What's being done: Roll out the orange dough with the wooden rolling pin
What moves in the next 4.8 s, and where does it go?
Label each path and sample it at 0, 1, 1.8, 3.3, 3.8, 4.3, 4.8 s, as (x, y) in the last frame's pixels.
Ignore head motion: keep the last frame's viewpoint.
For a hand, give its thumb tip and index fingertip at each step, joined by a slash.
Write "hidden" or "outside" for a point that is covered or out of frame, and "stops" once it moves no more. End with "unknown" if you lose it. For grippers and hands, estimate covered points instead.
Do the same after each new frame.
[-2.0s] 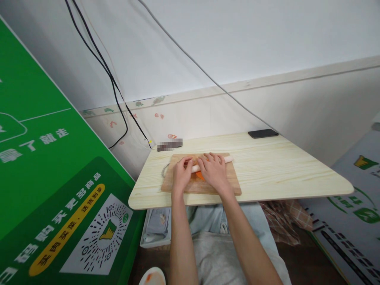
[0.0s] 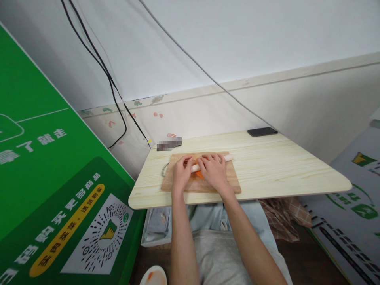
right hand: (200, 159)/(199, 162) (200, 159)/(198, 163) (201, 160)/(199, 161) (200, 163)/(200, 162) (200, 163)/(199, 163) (201, 169)/(198, 166) (197, 167)/(197, 163)

